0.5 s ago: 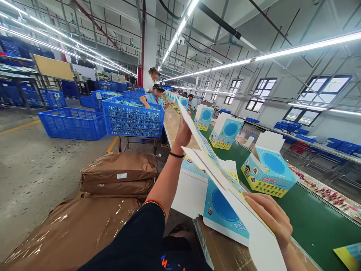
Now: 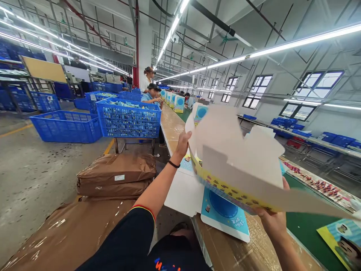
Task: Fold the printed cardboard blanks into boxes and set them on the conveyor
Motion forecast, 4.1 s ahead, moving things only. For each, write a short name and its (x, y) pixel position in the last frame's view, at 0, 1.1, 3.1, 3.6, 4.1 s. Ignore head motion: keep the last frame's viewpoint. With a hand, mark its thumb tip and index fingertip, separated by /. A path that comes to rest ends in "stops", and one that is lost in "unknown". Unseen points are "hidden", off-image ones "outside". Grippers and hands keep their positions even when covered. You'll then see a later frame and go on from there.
blue and yellow printed cardboard box: (237, 167) (236, 191) (237, 193) (223, 193) (207, 198)
left hand: (193, 129)/(196, 125) (216, 150)/(222, 155) (231, 176)/(228, 162) (223, 177)/(221, 160) (196, 162)/(197, 153)
right hand: (250, 201)/(271, 176) (224, 179)/(224, 189) (258, 165)/(249, 163) (240, 170)/(245, 165) (261, 208)/(252, 202)

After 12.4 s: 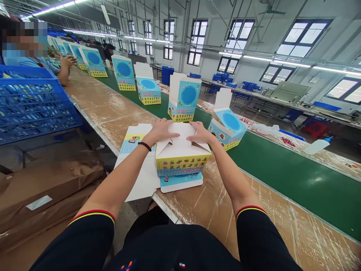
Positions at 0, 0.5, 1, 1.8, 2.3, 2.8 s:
blue and yellow printed cardboard box: (182, 151) (181, 149) (173, 162) (290, 155) (285, 160) (285, 160)
blue and yellow printed cardboard box: (149, 166) (149, 166) (149, 166) (149, 166) (149, 166) (162, 161)
left hand: (179, 135)/(173, 123) (175, 130)/(171, 122) (162, 137)/(164, 129) (135, 157)/(135, 153) (135, 160)/(124, 157) (139, 161)/(128, 156)
right hand: (186, 139)/(187, 123) (192, 122)/(195, 120) (194, 155)/(192, 160) (284, 154)/(279, 155) (227, 148)/(228, 149) (183, 141)/(188, 139)

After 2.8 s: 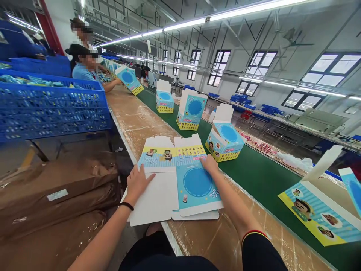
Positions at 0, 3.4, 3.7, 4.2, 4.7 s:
blue and yellow printed cardboard box: (176, 179) (195, 169) (194, 168) (190, 162) (189, 166)
left hand: (151, 172)/(142, 165) (179, 141)/(181, 131) (167, 128)/(179, 132) (180, 147)/(180, 139) (173, 142)/(180, 133)
right hand: (197, 158)/(202, 157) (197, 157)/(196, 164) (186, 166)/(188, 172) (219, 149)/(210, 144) (200, 150)/(202, 136)

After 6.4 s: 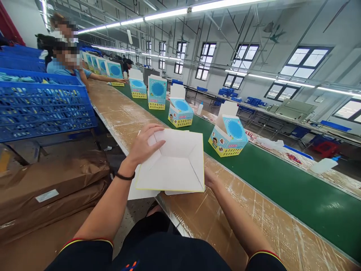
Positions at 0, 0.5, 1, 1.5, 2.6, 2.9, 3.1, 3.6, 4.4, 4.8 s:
blue and yellow printed cardboard box: (171, 160) (273, 175) (302, 182) (251, 176) stops
blue and yellow printed cardboard box: (147, 193) (147, 193) (147, 193) (165, 166) (178, 124) (175, 140) (171, 143) hidden (182, 159) (184, 160)
left hand: (163, 139)/(163, 131) (150, 152)/(149, 146) (144, 161)/(136, 156) (142, 162)/(135, 158) (137, 68)/(118, 62) (147, 96)/(113, 84) (136, 96)/(111, 84) (167, 122)/(178, 114) (156, 130)/(174, 130) (181, 142)/(174, 130)
right hand: (192, 161)/(190, 166) (287, 185)/(291, 183) (285, 172)/(297, 178) (188, 151)/(194, 154) (217, 135)/(222, 134) (203, 153)/(205, 147) (201, 162)/(213, 138) (206, 151)/(229, 131) (188, 153)/(189, 159) (189, 153)/(186, 154)

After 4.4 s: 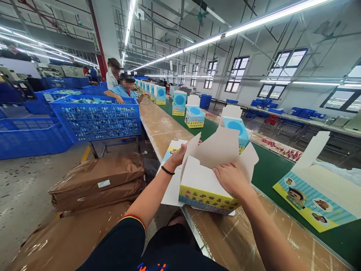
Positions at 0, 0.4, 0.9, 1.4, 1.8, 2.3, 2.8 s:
blue and yellow printed cardboard box: (213, 173) (214, 175) (216, 177) (209, 176) (208, 179) (206, 178) (197, 176)
left hand: (188, 141)/(203, 142) (209, 155)/(202, 141) (204, 157)/(201, 147) (199, 155)/(200, 142) (202, 160)/(201, 155) (205, 161)/(203, 148) (192, 153)/(193, 145)
right hand: (216, 167)/(216, 173) (217, 167)/(213, 168) (266, 155)/(259, 150) (222, 158)/(221, 147) (216, 167)/(214, 154) (218, 156)/(219, 146) (222, 184)/(220, 188)

